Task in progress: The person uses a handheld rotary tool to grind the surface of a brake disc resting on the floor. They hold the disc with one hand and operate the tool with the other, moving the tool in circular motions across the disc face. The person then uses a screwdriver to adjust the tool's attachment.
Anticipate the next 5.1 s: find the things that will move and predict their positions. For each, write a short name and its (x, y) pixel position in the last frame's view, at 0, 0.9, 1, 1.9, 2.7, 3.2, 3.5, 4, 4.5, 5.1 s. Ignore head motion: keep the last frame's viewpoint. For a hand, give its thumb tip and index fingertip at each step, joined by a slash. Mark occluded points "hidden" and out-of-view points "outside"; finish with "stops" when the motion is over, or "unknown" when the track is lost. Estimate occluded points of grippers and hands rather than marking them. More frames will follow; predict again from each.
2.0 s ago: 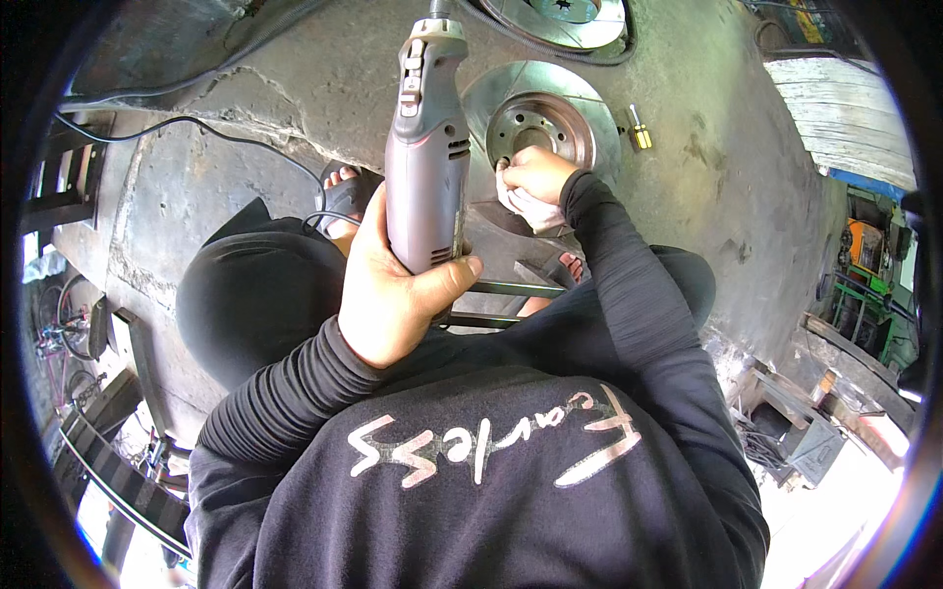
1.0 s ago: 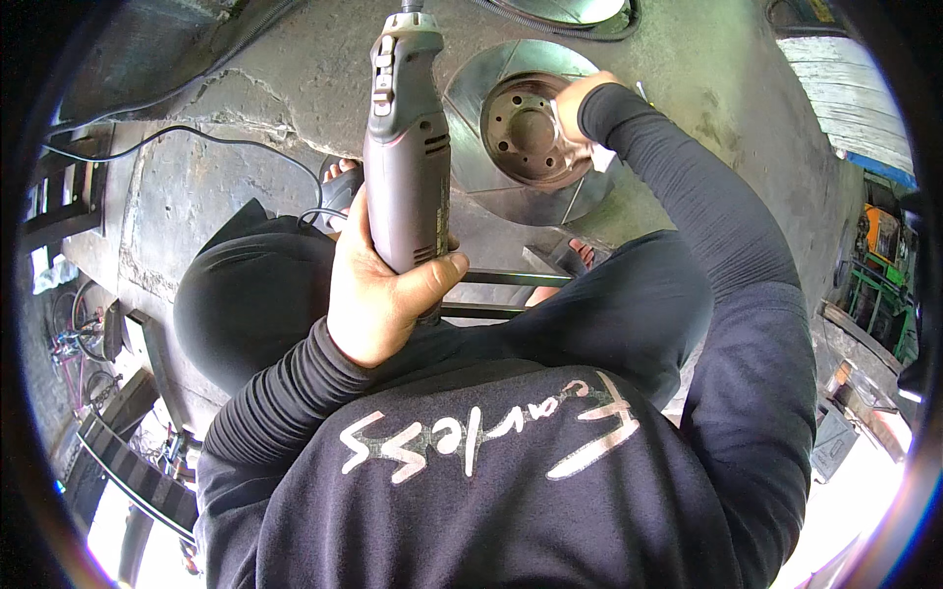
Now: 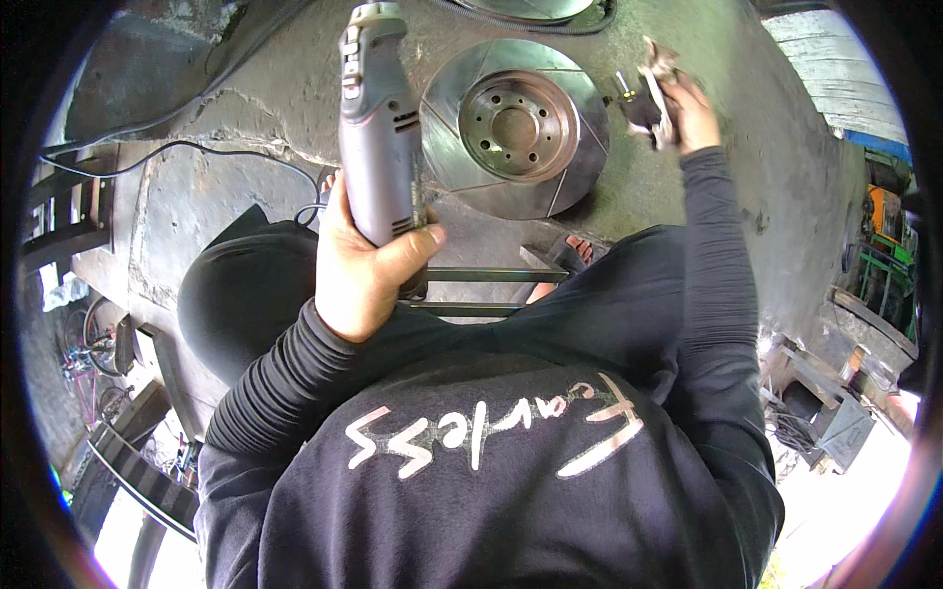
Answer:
gray and orange corded rotary tool: (380, 140) (375, 144) (383, 144) (543, 210) (577, 179) (563, 159) (564, 157) (561, 157) stops
stained white rag: (659, 96) (674, 148) stops
left hand: (438, 233)/(400, 172) (418, 215)/(388, 178) (424, 221)/(394, 182) (550, 300)/(501, 207) (550, 291)/(551, 225) (527, 315)/(532, 279) (528, 319)/(535, 281) stops
right hand: (663, 80)/(654, 67) (547, 91)/(559, 53) (547, 90)/(558, 54) (572, 166)/(538, 175) (556, 186)/(571, 129) (556, 177)/(551, 124) stops

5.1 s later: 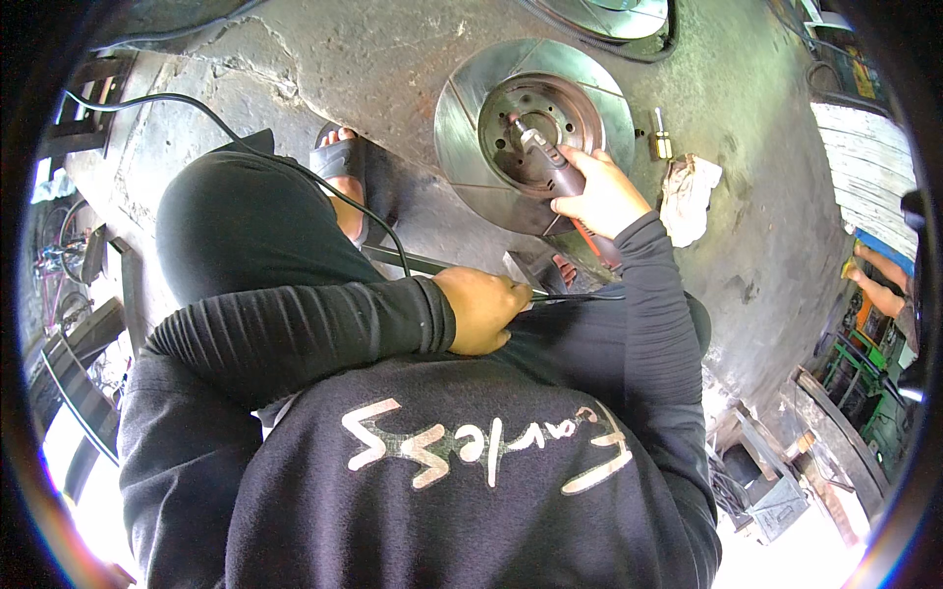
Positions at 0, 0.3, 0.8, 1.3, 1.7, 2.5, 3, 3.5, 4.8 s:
gray and orange corded rotary tool: (570, 183) (573, 179) (575, 180) (593, 178) (583, 181) (594, 180) (597, 186) (590, 180) (582, 194)
right hand: (561, 199)/(568, 143) (565, 199)/(577, 142) (563, 198)/(575, 144) (573, 196)/(588, 142) (570, 198)/(584, 143) (579, 198)/(596, 146) (585, 201)/(597, 150) (578, 196)/(590, 143) (567, 193)/(595, 153)

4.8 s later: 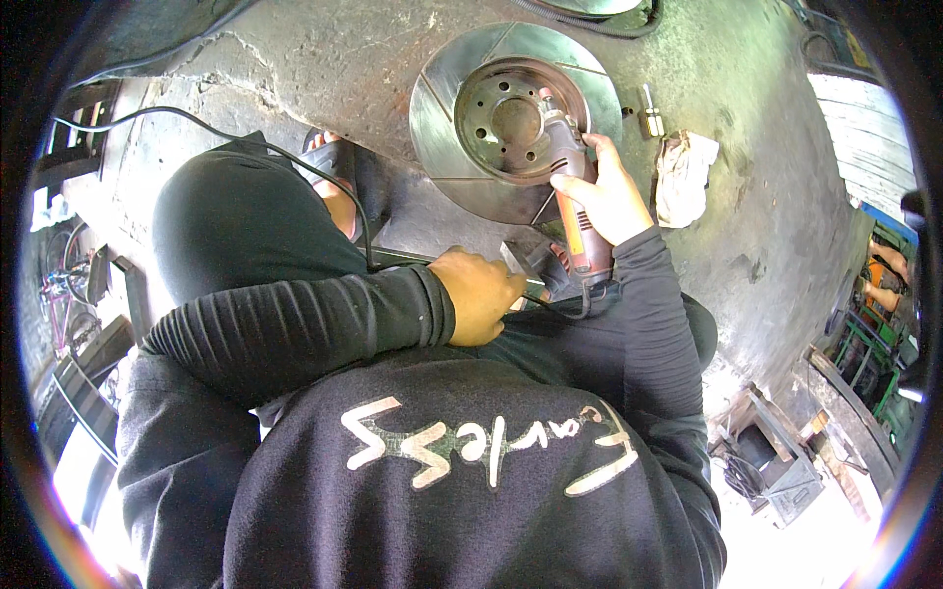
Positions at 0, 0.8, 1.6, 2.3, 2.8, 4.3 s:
left hand: (492, 322)/(505, 288) (502, 332)/(520, 298) (508, 335)/(531, 297) (508, 334)/(548, 292) (509, 335)/(548, 294) (508, 334)/(565, 289)

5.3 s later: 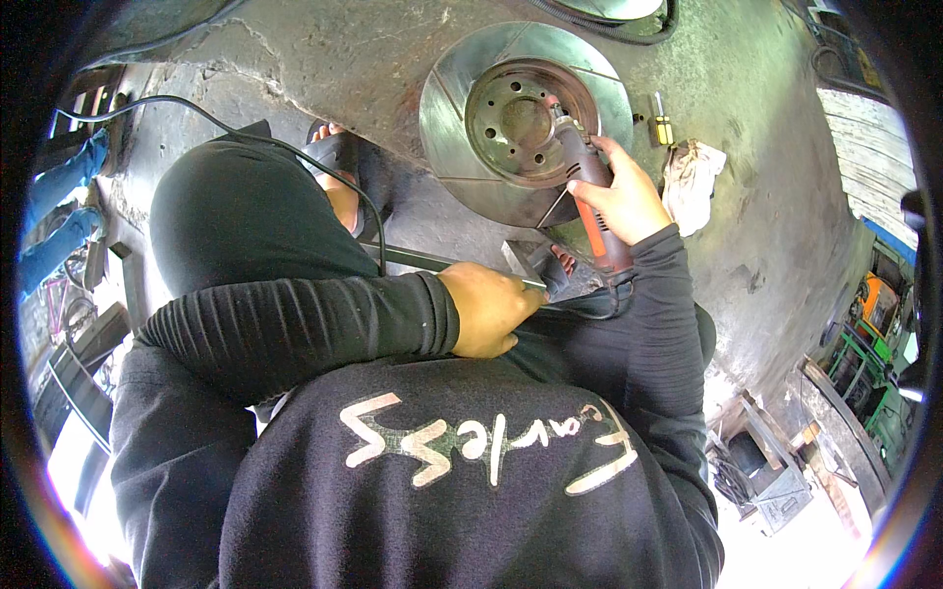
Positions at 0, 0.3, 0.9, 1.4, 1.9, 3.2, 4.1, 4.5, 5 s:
gray and orange corded rotary tool: (589, 178) (584, 175) (589, 176) (591, 180) (576, 175) (591, 175) (615, 161) (546, 187) (568, 163)
slotted steel brake disc: (526, 122) (526, 122) (526, 122) (526, 122) (526, 122) (526, 122) (515, 112) stops
left hand: (507, 340)/(547, 297) (508, 338)/(552, 296) (507, 339)/(558, 292) (507, 340)/(552, 294) (505, 338)/(526, 303) (516, 272)/(511, 241) (444, 86)/(404, 104) (438, 11)/(419, 21) (507, 203)/(488, 140)
right hand: (575, 185)/(598, 139) (568, 183)/(590, 138) (573, 185)/(595, 138) (576, 188)/(598, 142) (560, 184)/(578, 136) (575, 188)/(589, 132) (616, 163)/(616, 131) (536, 205)/(560, 150) (553, 161)/(580, 123)

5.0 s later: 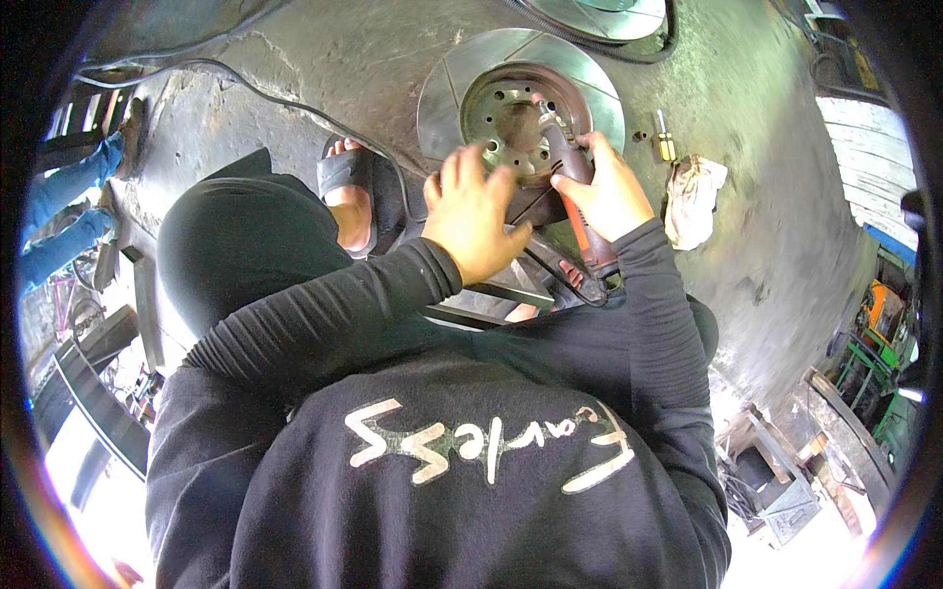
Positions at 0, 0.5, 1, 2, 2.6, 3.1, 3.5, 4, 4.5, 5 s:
gray and orange corded rotary tool: (575, 180) (562, 189) (562, 172) (548, 179) (557, 173) (548, 175) (558, 171) (555, 166) (549, 157) (539, 156)
left hand: (517, 218)/(499, 157) (487, 159)/(414, 124) (481, 160)/(417, 124) (477, 165)/(411, 125) unknown
right hand: (560, 177)/(585, 140) (548, 188)/(577, 152) (551, 179)/(574, 141) (540, 187)/(564, 150) (542, 183)/(564, 147) (538, 186)/(561, 148) (544, 181)/(568, 144) (538, 177)/(562, 141) (534, 166)/(556, 129) (529, 166)/(549, 128)

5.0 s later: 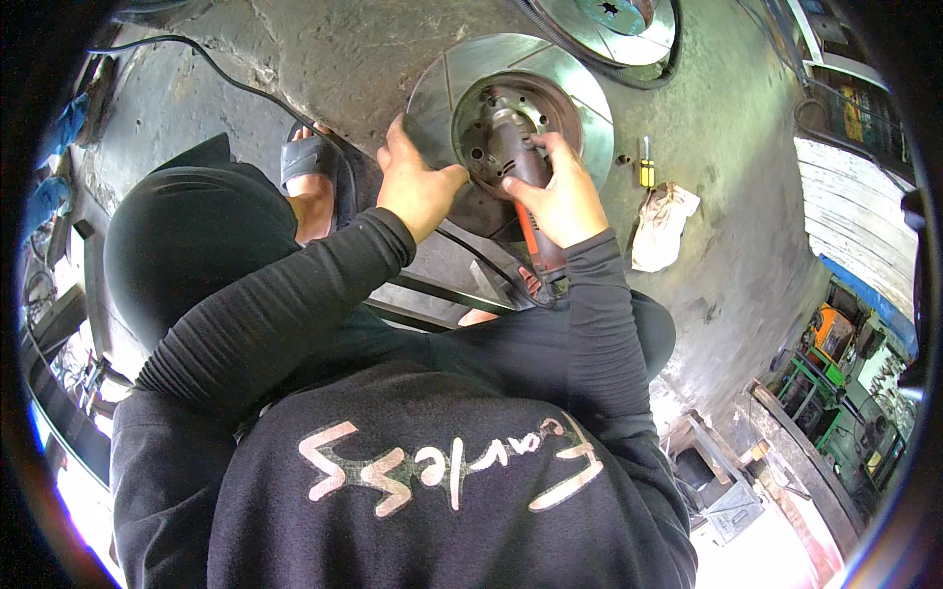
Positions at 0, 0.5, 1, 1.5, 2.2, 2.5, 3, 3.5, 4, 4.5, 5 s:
gray and orange corded rotary tool: (523, 169) (521, 171) (522, 174) (526, 171) (522, 174) (521, 175) (523, 193) (521, 176) (564, 162) (586, 134) (628, 165)
right hand: (512, 179)/(537, 142) (509, 179)/(534, 142) (511, 181)/(536, 140) (515, 182)/(537, 139) (510, 197)/(526, 146) (511, 197)/(524, 148) (510, 206)/(519, 157) (508, 198)/(520, 148) (560, 182)/(549, 130) (590, 155)/(568, 103) (632, 161)/(627, 132)

